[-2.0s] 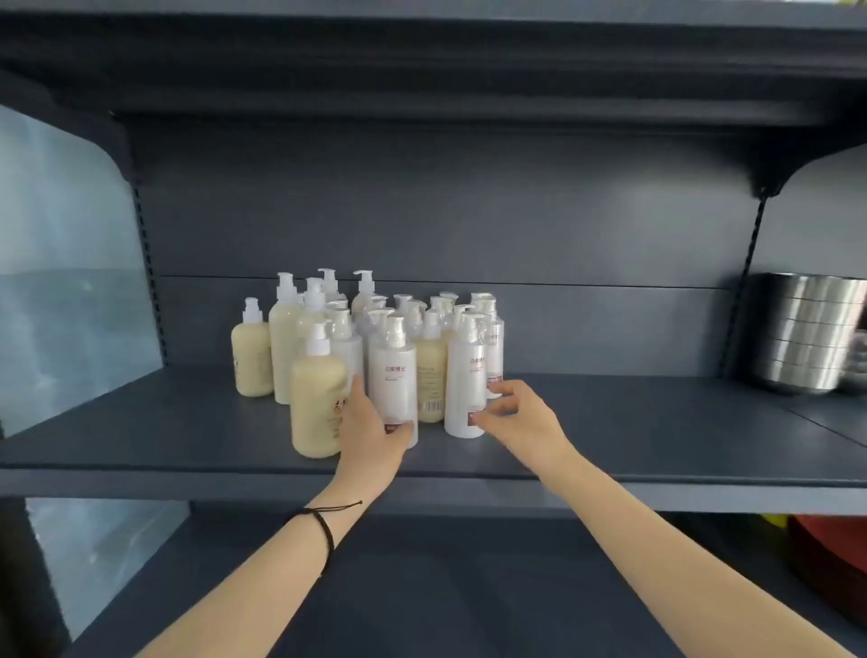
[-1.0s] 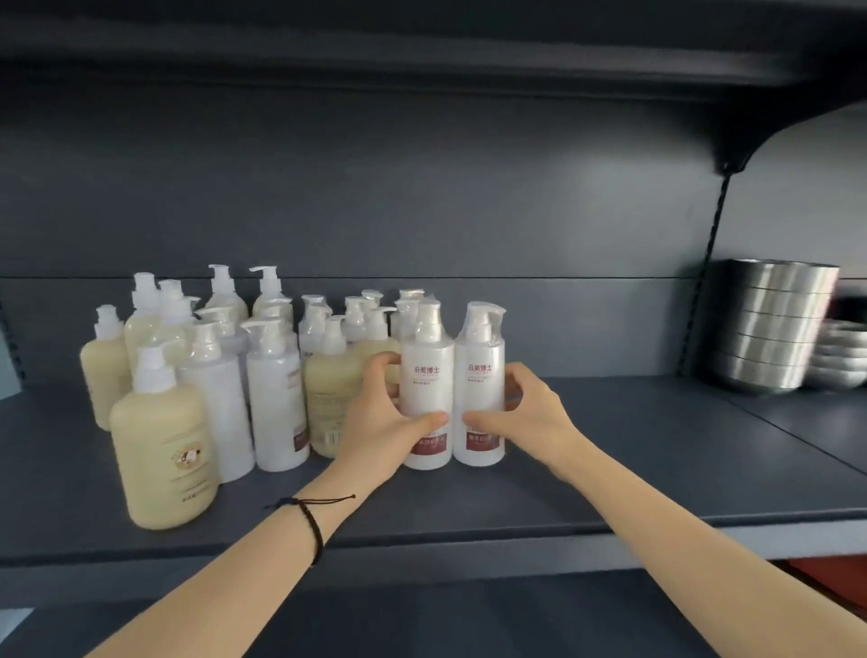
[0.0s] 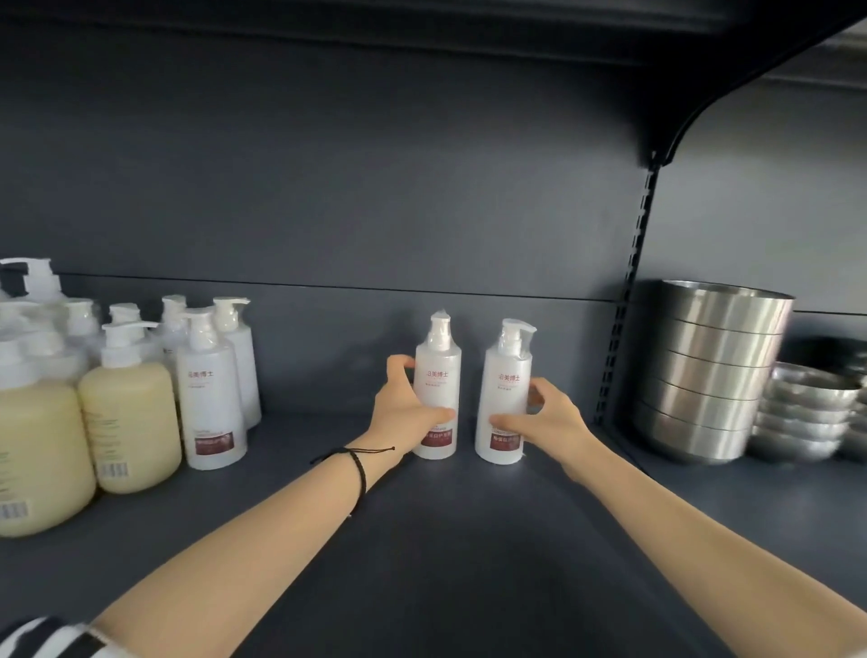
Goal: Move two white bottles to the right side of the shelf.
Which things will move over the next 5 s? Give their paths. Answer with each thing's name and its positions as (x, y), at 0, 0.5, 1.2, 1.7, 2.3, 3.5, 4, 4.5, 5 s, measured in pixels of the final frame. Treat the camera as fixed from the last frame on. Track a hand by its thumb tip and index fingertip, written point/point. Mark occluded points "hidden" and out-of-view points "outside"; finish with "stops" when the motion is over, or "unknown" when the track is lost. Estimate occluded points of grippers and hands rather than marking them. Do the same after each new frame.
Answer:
white pump bottle with red label: (436, 393) (448, 382) (434, 369) stops
white pump bottle with red label: (504, 399) (493, 385) stops
white pump bottle with red label: outside outside outside outside outside (318, 434) (388, 390) stops
white pump bottle with red label: (211, 400) (211, 400) (211, 400) (215, 396) (213, 413) (430, 438) (449, 409) (442, 404) (442, 404)
left hand: (453, 410)/(420, 367) (455, 410)/(422, 383) (153, 470)/(155, 457) outside outside (325, 464)/(308, 411) (394, 411)/(361, 388) (335, 444)/(328, 425) outside/(15, 513)
right hand: (493, 419)/(509, 389) (481, 404)/(514, 396) (226, 445)/(258, 403) (185, 398)/(246, 367) (187, 416)/(225, 388) (415, 435)/(446, 402) (443, 409)/(468, 387) (433, 442)/(460, 455) (91, 603)/(135, 529)

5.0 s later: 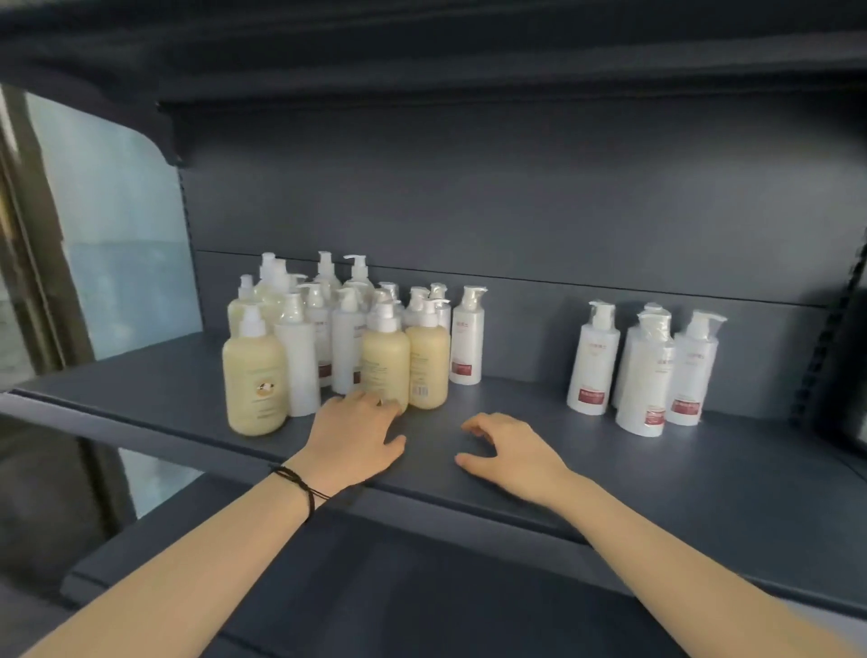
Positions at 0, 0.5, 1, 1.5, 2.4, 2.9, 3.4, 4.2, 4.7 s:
white pump bottle with red label: (298, 362) (298, 362) (303, 357) (298, 368) (421, 390) (459, 387) (461, 389) (496, 395) (672, 409)
white pump bottle with red label: (348, 346) (348, 346) (348, 346) (348, 346) (348, 341) (351, 347) (333, 368) (418, 399) (594, 394)
yellow pump bottle with cow picture: (255, 380) (255, 380) (238, 363) (243, 353) stops
left hand: (410, 425)/(402, 401) (257, 382)/(214, 381) (241, 367)/(220, 349) (229, 361)/(213, 349) (353, 322)/(348, 303) (360, 326)/(341, 309) (333, 338)/(328, 315) (422, 407)/(418, 368) (604, 403)/(579, 375)
right hand: (455, 453)/(458, 422) (321, 400)/(341, 374) (291, 378)/(314, 346) (276, 382)/(313, 351) (405, 412)/(428, 373) (447, 413)/(461, 375) (447, 414)/(465, 380) (472, 411)/(515, 378) (655, 428)/(686, 390)

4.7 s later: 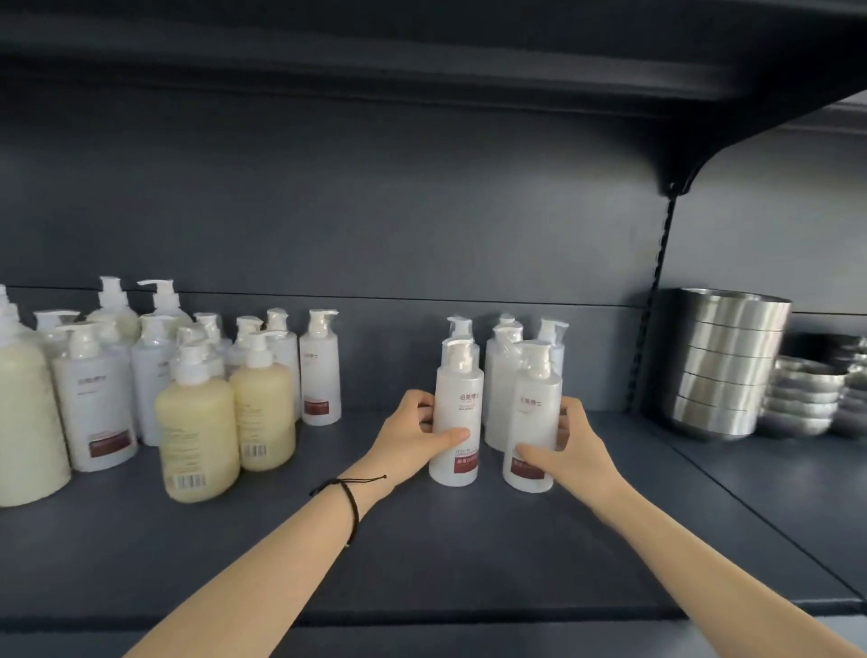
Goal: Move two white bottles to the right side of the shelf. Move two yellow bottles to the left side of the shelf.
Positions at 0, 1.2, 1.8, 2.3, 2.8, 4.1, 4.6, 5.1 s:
white pump bottle with red label: (457, 421) (464, 386) stops
white pump bottle with red label: (182, 375) (182, 375) (182, 375) (182, 375) (182, 375) (200, 401) (224, 433) (405, 443)
white pump bottle with red label: hidden hidden (154, 356) (154, 356) (154, 356) (243, 386) (286, 419) (493, 447)
squat yellow pump bottle: (198, 434) (198, 434) (198, 434) (199, 432) (40, 468) outside stops
squat yellow pump bottle: (263, 410) (263, 410) (263, 410) (260, 410) (134, 448) (22, 456) stops
left hand: (467, 431)/(440, 401) (384, 450)/(384, 449) (170, 461)/(148, 461) (211, 435)/(183, 397) (62, 469)/(17, 424) (221, 415)/(192, 389) (247, 452)/(215, 418) (428, 473)/(390, 428)
right hand: (518, 449)/(541, 403) (531, 431)/(556, 430) (295, 466)/(322, 421) (242, 435)/(278, 393) (128, 481)/(150, 432) (238, 397)/(269, 374) (278, 430)/(306, 406) (482, 457)/(506, 438)

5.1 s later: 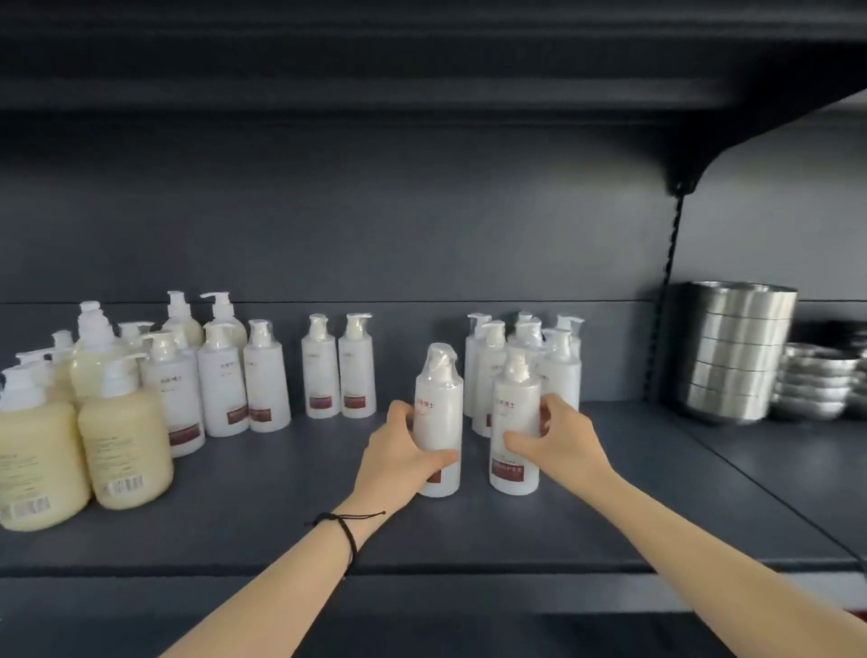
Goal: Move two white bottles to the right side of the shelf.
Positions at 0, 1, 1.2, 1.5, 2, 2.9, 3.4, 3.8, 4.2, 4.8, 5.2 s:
white pump bottle with red label: (438, 427) (514, 395) (514, 395) (514, 395) (514, 395) (514, 395) hidden hidden hidden hidden hidden
white pump bottle with red label: (515, 430) (580, 399) stops
white pump bottle with red label: (320, 370) (320, 370) (320, 370) (320, 370) (320, 358) (393, 418) (521, 429) (521, 416) stops
white pump bottle with red label: (356, 370) (356, 370) (356, 370) (356, 370) (354, 369) (439, 414) (576, 430) (575, 416) stops
left hand: (459, 453)/(424, 415) (464, 445)/(445, 419) (385, 461)/(366, 430) (305, 433)/(292, 408) (332, 377)/(296, 328) (412, 424)/(383, 380) (548, 437)/(508, 383) (504, 443)/(480, 421) (356, 476)/(332, 446) (256, 415)/(245, 386) (249, 398)/(224, 359)
right hand: (505, 438)/(527, 422) (518, 461)/(528, 446) (438, 466)/(423, 423) (372, 430)/(361, 395) (341, 381)/(368, 367) (427, 429)/(446, 403) (570, 444)/(578, 414) (572, 468)/(613, 485) (421, 478)/(422, 451) (272, 412)/(289, 374) (248, 384)/(268, 362)

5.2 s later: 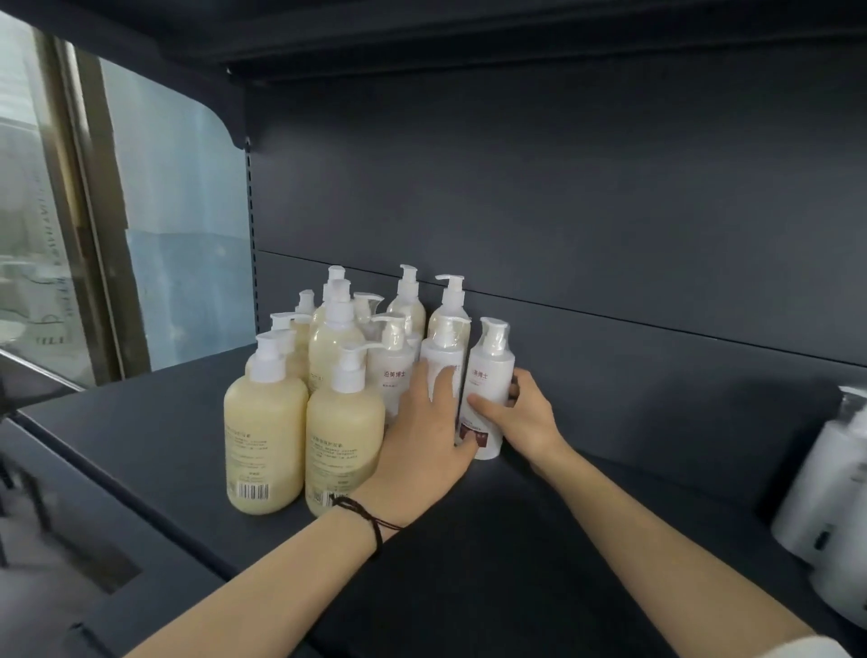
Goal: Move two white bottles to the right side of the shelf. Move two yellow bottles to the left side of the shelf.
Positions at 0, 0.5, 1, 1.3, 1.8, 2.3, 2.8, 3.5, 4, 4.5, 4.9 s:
white pump bottle with red label: (442, 366) (451, 370) (455, 379) (464, 399) (541, 489) outside outside (864, 571) stops
white pump bottle with red label: (486, 393) (504, 401) (509, 401) (530, 415) (638, 515) outside outside outside stops
squat yellow pump bottle: (266, 437) (266, 437) (266, 437) (266, 437) (266, 437) (266, 437) (266, 437) (266, 437) (266, 437) (265, 436) (226, 429)
squat yellow pump bottle: (344, 441) (344, 441) (344, 441) (344, 441) (344, 441) (344, 441) (344, 441) (344, 441) (344, 441) (342, 445) (296, 440)
left hand: (475, 422)/(456, 365) (477, 408)/(431, 350) (468, 407)/(435, 355) (480, 423)/(459, 388) (566, 532)/(533, 461) outside outside/(839, 555) outside/(623, 613) (408, 530)/(389, 485) (267, 461)/(227, 395) (242, 448)/(193, 382)
right hand: (469, 397)/(493, 373) (495, 404)/(512, 379) (499, 406)/(516, 381) (520, 423)/(539, 398) (630, 529)/(654, 480) outside outside outside (475, 567)/(487, 491) (313, 460)/(384, 377) (270, 454)/(316, 372)

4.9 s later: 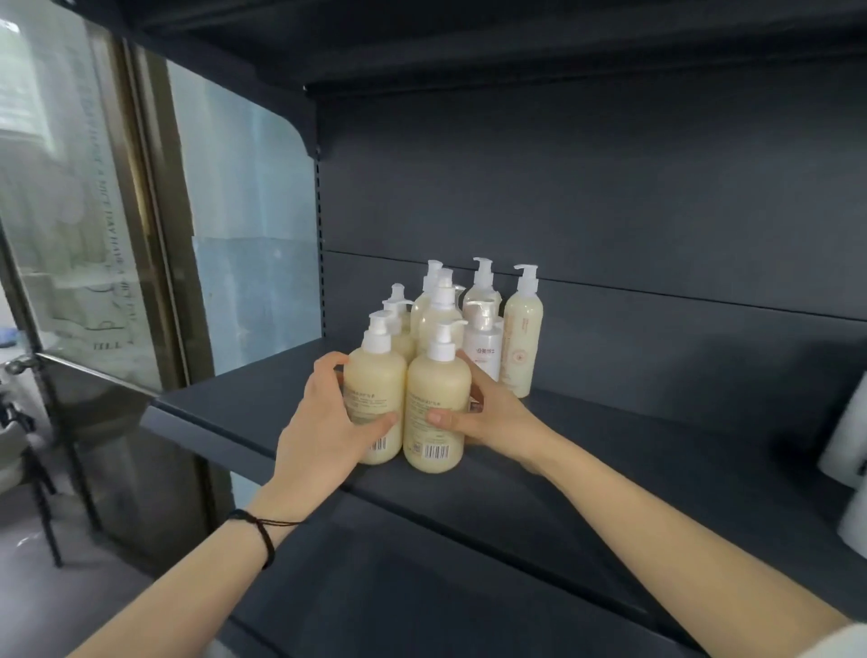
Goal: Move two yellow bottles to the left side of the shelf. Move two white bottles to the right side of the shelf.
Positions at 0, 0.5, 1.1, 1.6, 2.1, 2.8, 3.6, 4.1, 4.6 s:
white pump bottle with red label: (481, 350) (481, 350) (481, 350) (481, 369) (457, 375) (487, 394) (789, 493) outside outside
white pump bottle with red label: (489, 347) (489, 347) (489, 347) (489, 347) (480, 355) (537, 392) outside outside outside
squat yellow pump bottle: (374, 400) (333, 374) (332, 367) (332, 367) (332, 367) (332, 367) hidden hidden hidden
squat yellow pump bottle: (436, 406) (387, 383) (381, 376) stops
left hand: (399, 413)/(353, 360) (352, 389)/(314, 344) (463, 401)/(444, 358) (499, 376)/(471, 339) (473, 385)/(444, 347) (503, 404)/(475, 358) (826, 523)/(766, 442) outside/(859, 461) outside/(841, 439)
right hand: (424, 416)/(439, 350) (368, 389)/(391, 340) (472, 405)/(481, 390) (511, 396)/(514, 360) (464, 363)/(486, 352) (517, 407)/(547, 385) outside outside outside

